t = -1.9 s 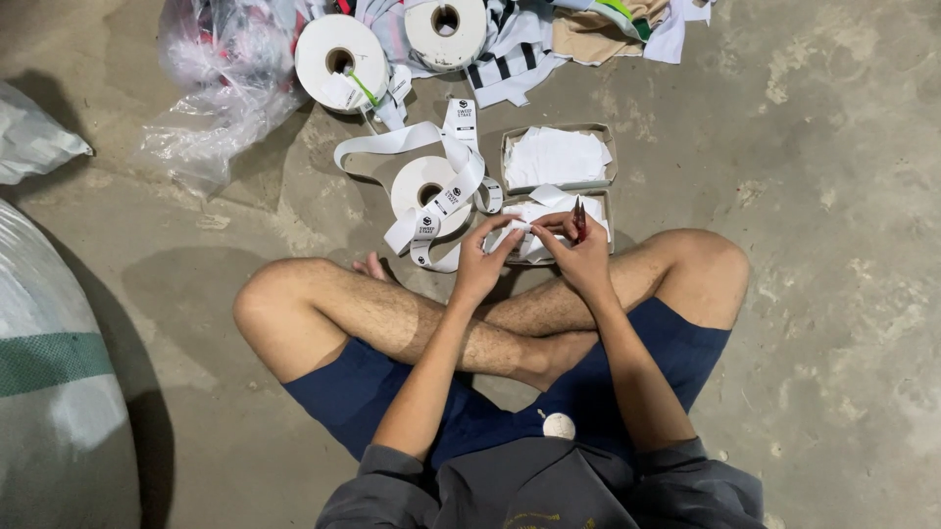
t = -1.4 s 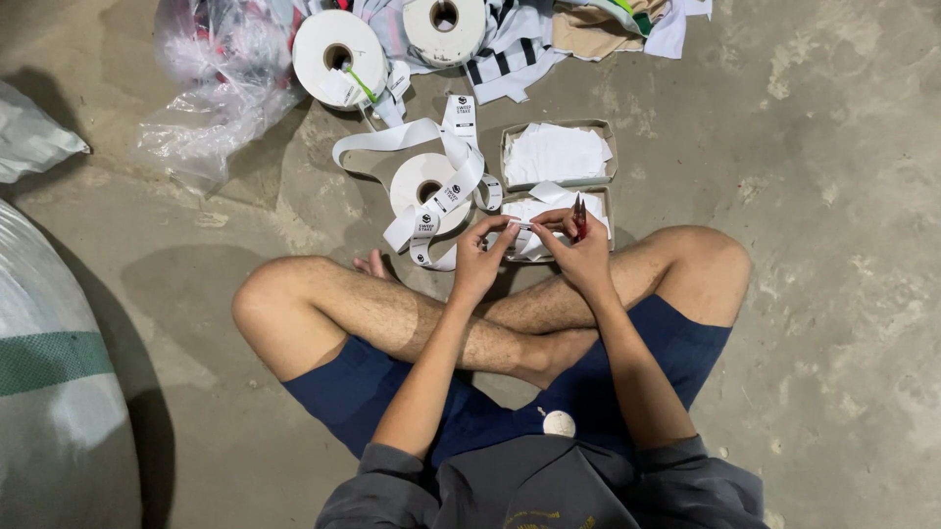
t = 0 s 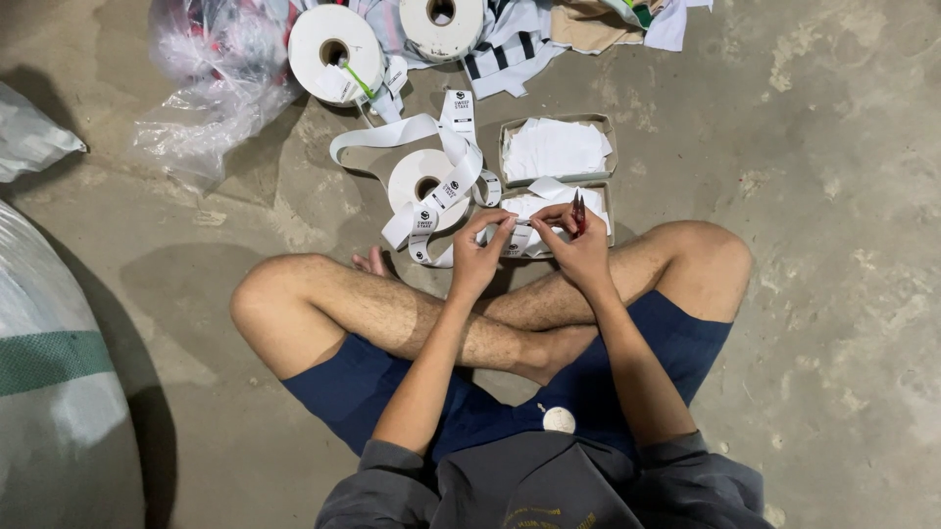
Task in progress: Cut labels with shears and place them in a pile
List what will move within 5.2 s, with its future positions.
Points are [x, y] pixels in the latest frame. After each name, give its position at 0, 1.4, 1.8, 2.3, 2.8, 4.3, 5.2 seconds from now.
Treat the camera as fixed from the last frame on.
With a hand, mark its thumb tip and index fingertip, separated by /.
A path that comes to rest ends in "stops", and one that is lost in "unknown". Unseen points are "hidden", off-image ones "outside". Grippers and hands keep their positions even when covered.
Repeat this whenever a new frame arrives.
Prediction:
red-handled thread snips: [578, 213] [578, 206] [585, 205] [560, 210] [535, 215] stops
left hand: [513, 220]/[516, 215] [505, 216]/[507, 212] [519, 220]/[515, 200] [481, 208]/[484, 207] [484, 208]/[486, 207] [500, 210]/[501, 205] [511, 214]/[511, 212]
right hand: [533, 220]/[570, 233] [533, 220]/[569, 227] [536, 215]/[560, 226] [562, 210]/[546, 215] [535, 225]/[537, 207] stops

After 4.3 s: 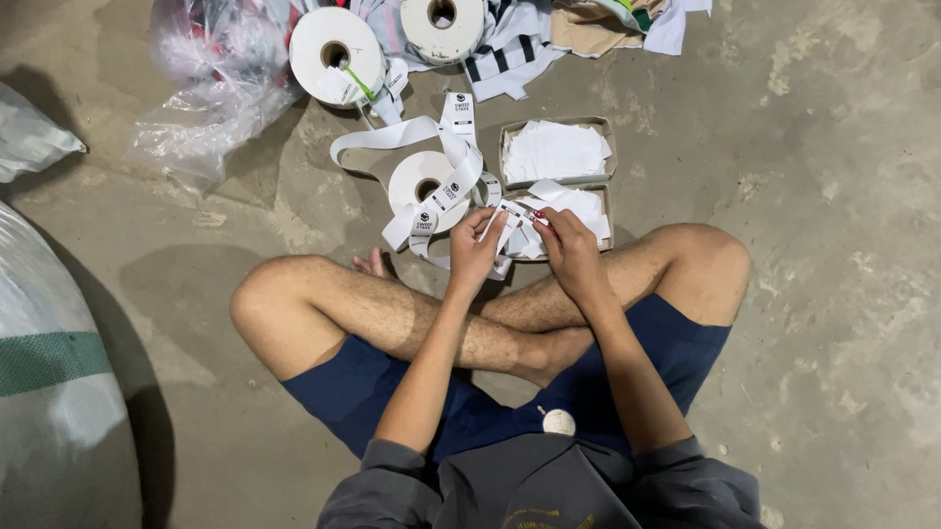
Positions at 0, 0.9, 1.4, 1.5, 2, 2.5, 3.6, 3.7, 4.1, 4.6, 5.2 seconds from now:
red-handled thread snips: [535, 216] [535, 218] [579, 216] [566, 228] [615, 194] [632, 183] hidden hidden [593, 207] [605, 208] [606, 205]
white printed label piece: hidden hidden hidden hidden [575, 193] [601, 176] hidden hidden hidden hidden hidden
left hand: [501, 213]/[503, 208] [513, 217]/[513, 214] [518, 223]/[518, 217] [521, 225]/[518, 220] [495, 214]/[496, 211] [484, 214]/[481, 212] [500, 225]/[504, 218] [506, 230]/[510, 223] [526, 250]/[540, 240] [542, 264]/[542, 240] [529, 247]/[533, 242]
right hand: [535, 225]/[538, 211] [532, 227]/[539, 209] [565, 206]/[561, 198] [529, 227]/[535, 216] [591, 194]/[589, 199] [614, 176]/[613, 176] [541, 205]/[546, 204] [560, 200]/[552, 201] [546, 218]/[585, 232] [553, 216]/[591, 229] [557, 214]/[594, 227]

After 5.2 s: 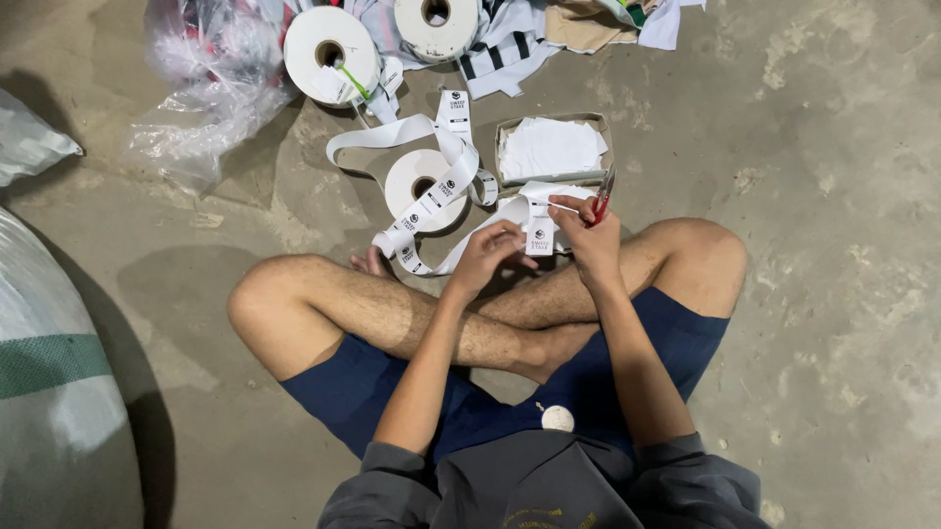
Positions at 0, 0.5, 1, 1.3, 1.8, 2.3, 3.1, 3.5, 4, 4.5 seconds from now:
red-handled thread snips: [601, 200] [575, 214] [573, 221] [569, 219] [575, 223] [575, 222] [577, 218] stops
left hand: [524, 242]/[528, 238] [516, 226]/[513, 221] [515, 224]/[512, 217] [522, 230]/[507, 205] [520, 224]/[516, 211] stops
right hand: [552, 209]/[590, 222] [529, 222]/[568, 238] [525, 230]/[568, 245] [527, 228]/[569, 248] [524, 226]/[570, 249] [523, 230]/[567, 248] [525, 230]/[570, 248] [526, 233]/[571, 247] [521, 234]/[566, 245] [528, 231]/[572, 244]

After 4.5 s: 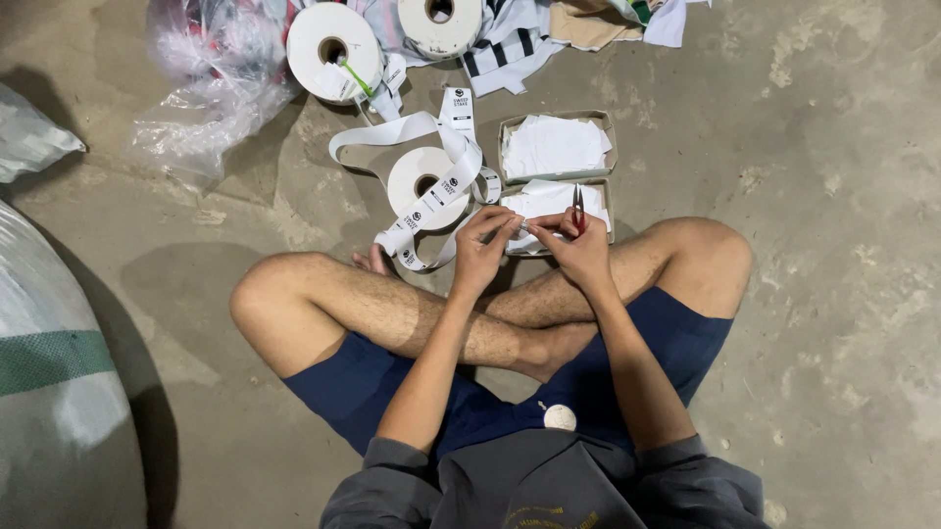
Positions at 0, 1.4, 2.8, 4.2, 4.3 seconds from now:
red-handled thread snips: [578, 210] [537, 227] [534, 216] [535, 218] [595, 203]
left hand: [519, 221]/[522, 215] [481, 204]/[484, 203] [502, 209]/[502, 204] [514, 214]/[512, 207] [515, 217]/[512, 211]
right hand: [530, 229]/[574, 242] [528, 235]/[529, 214] [531, 229]/[536, 209] [530, 230]/[537, 211] [581, 205]/[580, 192]

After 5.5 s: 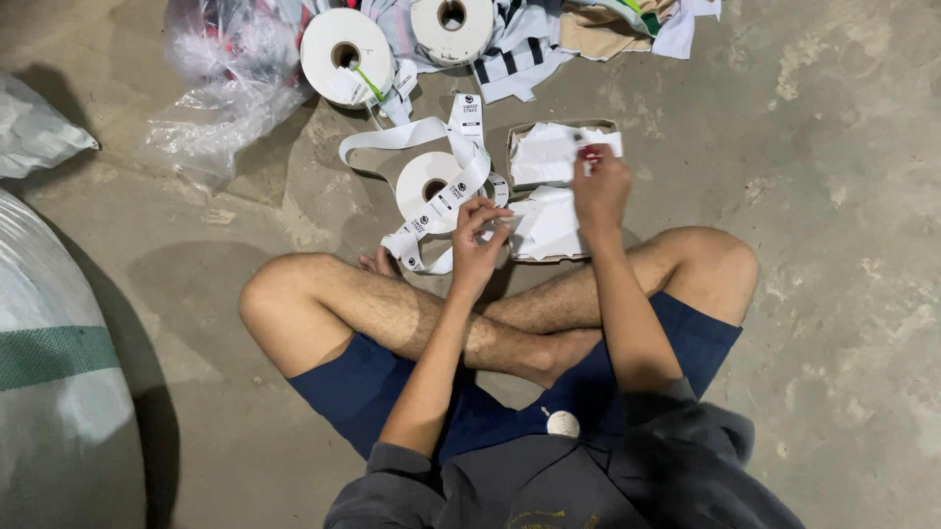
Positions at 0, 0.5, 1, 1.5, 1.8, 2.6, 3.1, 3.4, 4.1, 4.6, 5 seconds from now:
red-handled thread snips: [590, 154] [599, 180] [609, 211] [572, 228] [584, 226] [593, 224] stops
left hand: [511, 225]/[513, 214] [526, 243]/[538, 239] [532, 246]/[528, 208] [518, 229]/[523, 205] [531, 241]/[528, 200] [534, 233]/[528, 223] stops
right hand: [579, 157]/[584, 150] [579, 189]/[567, 227] [560, 222]/[598, 238] [537, 246]/[571, 251] [542, 234]/[578, 246] [541, 230]/[583, 247] stops

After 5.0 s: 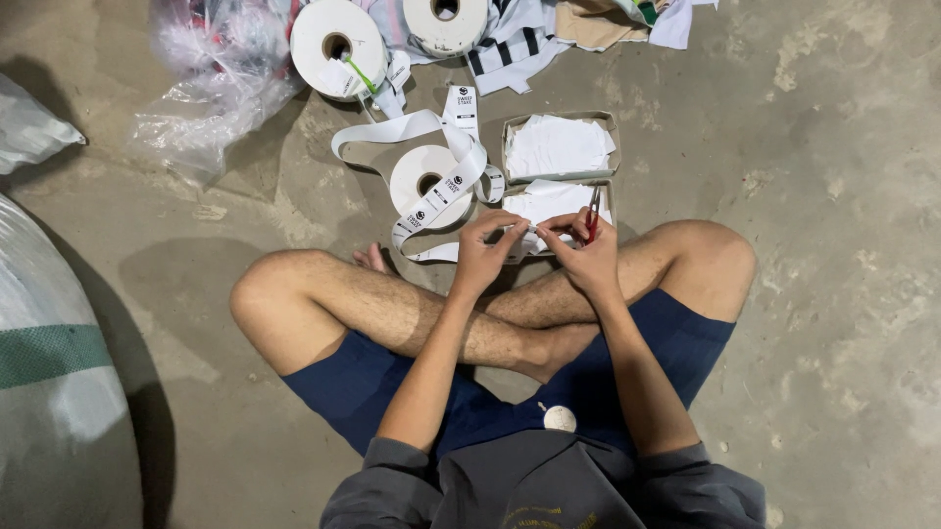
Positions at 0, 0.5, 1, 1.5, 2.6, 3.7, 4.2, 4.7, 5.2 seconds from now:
red-handled thread snips: [593, 215] [594, 214] [596, 213] hidden [538, 222] [537, 220] [538, 220] [604, 209] [609, 205]
left hand: [525, 223]/[527, 218] [528, 226]/[529, 221] [524, 224]/[527, 219] [497, 212]/[501, 207] [499, 209]/[502, 207] [511, 214]/[509, 207] [514, 215]/[514, 208] [522, 221]/[521, 215] [507, 217]/[504, 214]
right hand: [539, 230]/[581, 241] [541, 230]/[583, 242] [544, 229]/[585, 241] [570, 214]/[568, 237] [528, 234]/[539, 216] [530, 232]/[541, 215] [528, 231]/[538, 214] [595, 205]/[593, 199] [582, 200]/[582, 206]

